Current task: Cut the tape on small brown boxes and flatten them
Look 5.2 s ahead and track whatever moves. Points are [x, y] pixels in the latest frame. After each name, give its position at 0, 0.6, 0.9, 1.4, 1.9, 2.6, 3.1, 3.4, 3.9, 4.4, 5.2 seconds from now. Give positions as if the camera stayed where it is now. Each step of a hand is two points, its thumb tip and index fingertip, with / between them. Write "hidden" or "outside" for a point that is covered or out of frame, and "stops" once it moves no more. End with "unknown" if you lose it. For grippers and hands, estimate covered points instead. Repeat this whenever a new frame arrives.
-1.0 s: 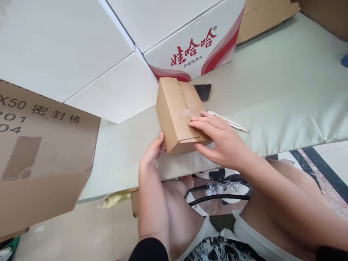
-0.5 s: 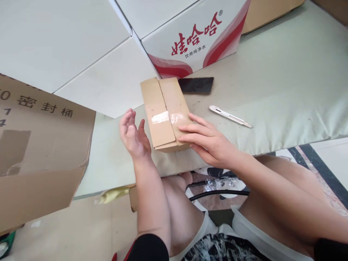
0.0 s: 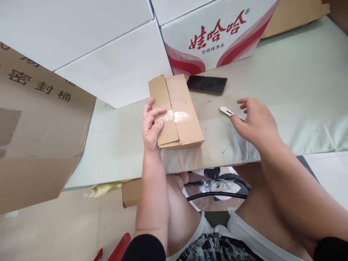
small taped brown cardboard box: [176, 112] [188, 112] [206, 116] [206, 114] [204, 115] [205, 114] [205, 114] [204, 114] [204, 114] [205, 114] [208, 115]
white utility knife: [233, 115] [268, 93] [319, 114] [255, 152] [245, 150] [247, 154] [250, 156] [251, 154] [255, 156] [266, 162] [290, 176]
left hand: [163, 121]/[164, 114] [175, 122]/[176, 114] [192, 128]/[194, 118] [200, 130]/[202, 118] stops
right hand: [232, 117]/[233, 105] [258, 92]/[261, 90] [306, 87]/[286, 99] [227, 128]/[221, 126] [223, 129]/[218, 127] [227, 132]/[222, 134] [227, 133]/[223, 133] [229, 134]/[225, 134] [230, 136]/[225, 137] [233, 139]/[229, 141] [240, 145]/[239, 151]

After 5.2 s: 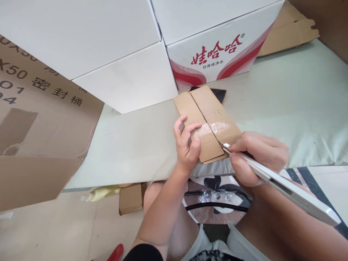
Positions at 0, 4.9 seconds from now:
small taped brown cardboard box: [207, 124] [198, 124]
white utility knife: [280, 184] [220, 156]
right hand: [235, 153]/[234, 158] [203, 139]/[202, 145]

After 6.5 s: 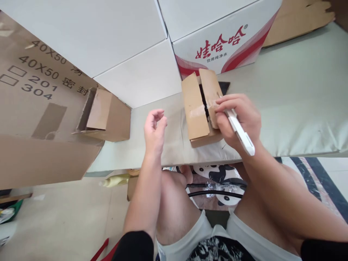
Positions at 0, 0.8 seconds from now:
left hand: [165, 118]/[162, 113] [207, 131]/[213, 127]
right hand: [219, 112]/[215, 116] [233, 126]/[226, 122]

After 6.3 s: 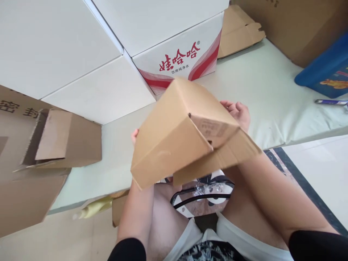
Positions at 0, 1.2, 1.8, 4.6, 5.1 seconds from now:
small taped brown cardboard box: [188, 134] [167, 120] [176, 124] outside hidden
left hand: [135, 128]/[145, 133] [128, 134]/[142, 122] [132, 135]/[146, 125] [144, 129]/[160, 131] [131, 129]/[148, 128]
right hand: [238, 100]/[223, 104] [183, 145]/[181, 141] [177, 152]/[177, 150] [283, 41]/[297, 33] [227, 106]/[232, 98]

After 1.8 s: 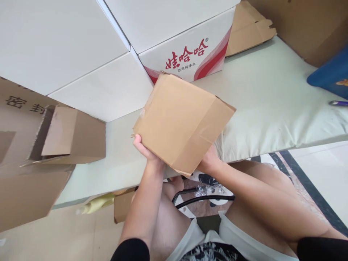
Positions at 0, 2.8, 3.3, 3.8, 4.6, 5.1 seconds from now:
small taped brown cardboard box: [182, 123] outside hidden hidden hidden hidden
open brown cardboard box with notched flaps: [68, 136] [68, 136] [68, 136] [68, 136] [67, 143] [67, 143]
left hand: [137, 133]/[151, 123] [150, 127]/[165, 129] [136, 127]/[153, 127] [77, 157]/[74, 155] [57, 165]/[28, 176] [58, 171]/[34, 176]
right hand: [182, 152]/[182, 149] [301, 37]/[316, 28] [234, 106]/[239, 98] [238, 132]/[243, 121] [240, 135]/[234, 118] [239, 135]/[236, 117]

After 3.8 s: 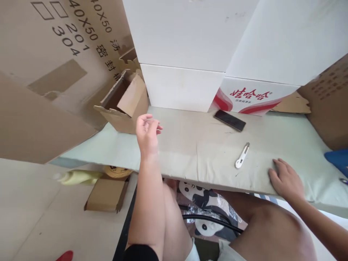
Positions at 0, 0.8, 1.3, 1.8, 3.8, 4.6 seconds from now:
open brown cardboard box with notched flaps: [125, 103] [120, 102] [119, 102] hidden [211, 134] [219, 142]
left hand: [158, 120]/[152, 117] [119, 117]/[95, 113] [114, 122]/[92, 115] unknown
right hand: [269, 167]/[271, 161] [271, 170]/[269, 155] [270, 170]/[270, 154] [270, 169]/[269, 157] [277, 150]/[274, 144] [256, 147]/[260, 128]

